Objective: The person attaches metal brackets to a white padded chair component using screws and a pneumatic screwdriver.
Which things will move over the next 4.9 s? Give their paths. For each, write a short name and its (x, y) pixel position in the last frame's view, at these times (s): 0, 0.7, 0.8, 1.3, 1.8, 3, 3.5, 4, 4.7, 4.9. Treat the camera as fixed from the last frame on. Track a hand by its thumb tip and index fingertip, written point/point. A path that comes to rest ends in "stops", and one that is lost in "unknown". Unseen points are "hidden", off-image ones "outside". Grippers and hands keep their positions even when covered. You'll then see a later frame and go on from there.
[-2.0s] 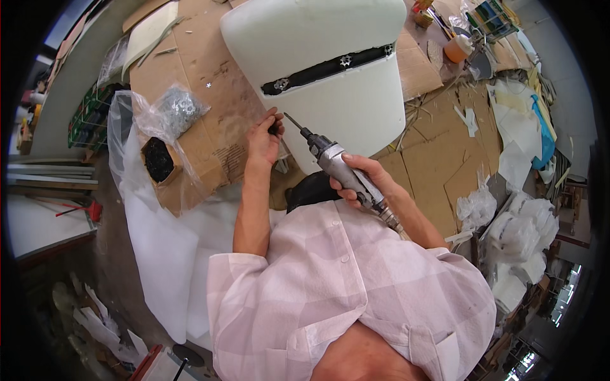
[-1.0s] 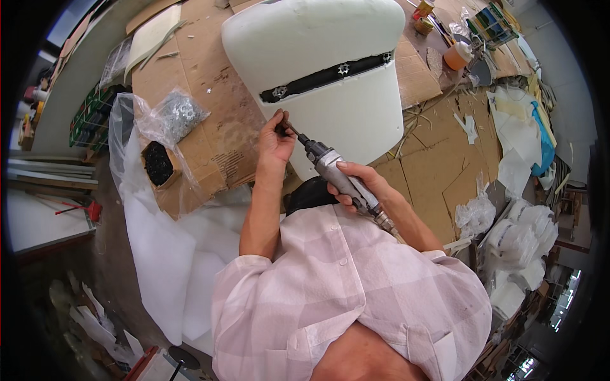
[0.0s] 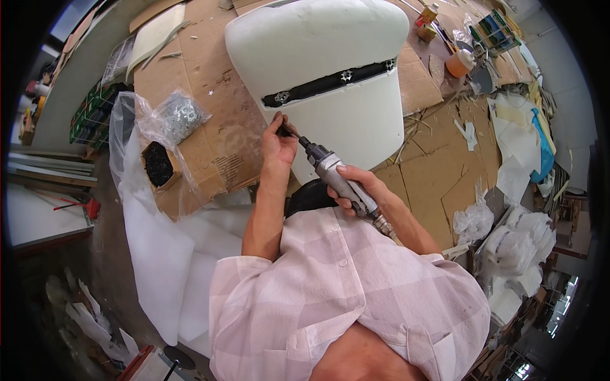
silver pneumatic screwdriver: (338, 178) (341, 175) (342, 174) (341, 173) (337, 165) (332, 163) (328, 165) (325, 164) (323, 161) (337, 174)
handful of small black screws: (283, 130) (285, 128) (285, 128) (287, 127) (288, 125) hidden hidden hidden hidden (287, 152)
left hand: (280, 117)/(279, 113) (283, 113)/(283, 109) (284, 113)/(284, 109) (284, 114)/(286, 109) (286, 108)/(288, 109) (307, 125)/(319, 146) (313, 131)/(320, 143) (311, 129)/(320, 143) (305, 125)/(317, 139) (283, 140)/(295, 139)
right hand: (340, 167)/(328, 176) (344, 165)/(330, 172) (345, 165)/(331, 172) (345, 162)/(331, 172) (338, 154)/(327, 162) (338, 137)/(317, 156) (333, 142)/(314, 158) (333, 138)/(313, 156) (326, 132)/(309, 148) (344, 153)/(322, 167)

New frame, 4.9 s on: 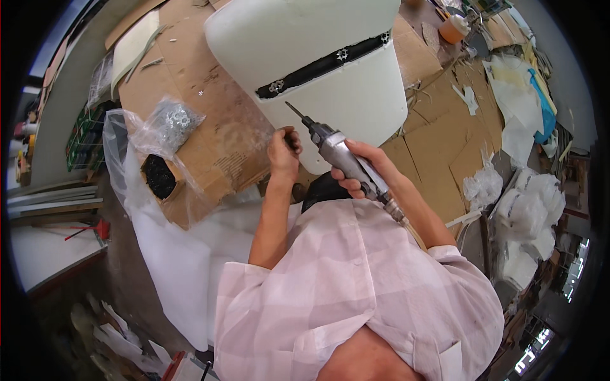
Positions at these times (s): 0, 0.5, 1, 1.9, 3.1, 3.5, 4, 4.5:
silver pneumatic screwdriver: (346, 160) (355, 167) (354, 164) (351, 160) (338, 147) (339, 145) (340, 141) (339, 137)
handful of small black screws: (290, 142) (278, 130) (283, 118) (284, 113) hidden hidden hidden hidden
left hand: (284, 130)/(295, 128) (271, 112)/(275, 110) (280, 102)/(283, 98) (282, 98)/(288, 100) (288, 88)/(288, 88) (320, 105)/(329, 122) (318, 103)/(329, 120) (315, 100)/(326, 114)
right hand: (350, 138)/(329, 155) (357, 154)/(343, 167) (357, 153)/(342, 164) (354, 148)/(340, 160) (344, 126)/(325, 141) (342, 119)/(324, 140) (344, 114)/(324, 135) (341, 108)/(323, 129)

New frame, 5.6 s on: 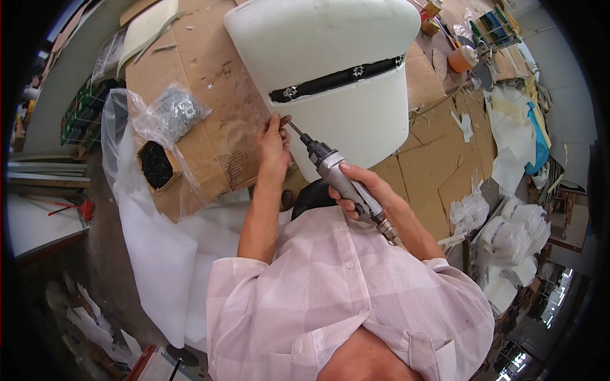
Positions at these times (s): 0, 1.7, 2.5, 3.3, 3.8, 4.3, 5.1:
silver pneumatic screwdriver: (339, 177) (339, 161) (328, 165) stops
left hand: (275, 114)/(278, 116) (283, 98)/(290, 101) (310, 125)/(307, 145) (281, 99)/(288, 104) (282, 99)/(287, 101) (283, 98)/(286, 104) (308, 122)/(307, 142)
right hand: (343, 165)/(331, 176) (338, 148)/(327, 157) (340, 141)/(315, 158) (337, 147)/(314, 162) (333, 152)/(317, 167) (334, 150)/(318, 165) (332, 144)/(315, 163)

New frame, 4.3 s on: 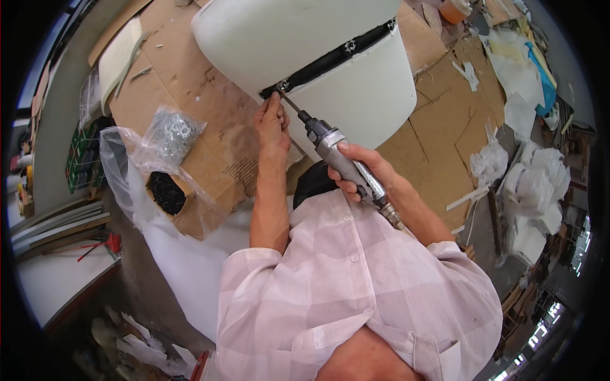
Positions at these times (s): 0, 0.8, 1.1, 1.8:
silver pneumatic screwdriver: (343, 160) (339, 160) (339, 160) (385, 159)
left hand: (276, 93)/(281, 98) (308, 115)/(312, 136) (308, 116)/(312, 136) (293, 131)/(310, 138)
right hand: (342, 143)/(330, 159) (339, 138)/(326, 160) (340, 135)/(325, 157) (391, 158)/(369, 158)

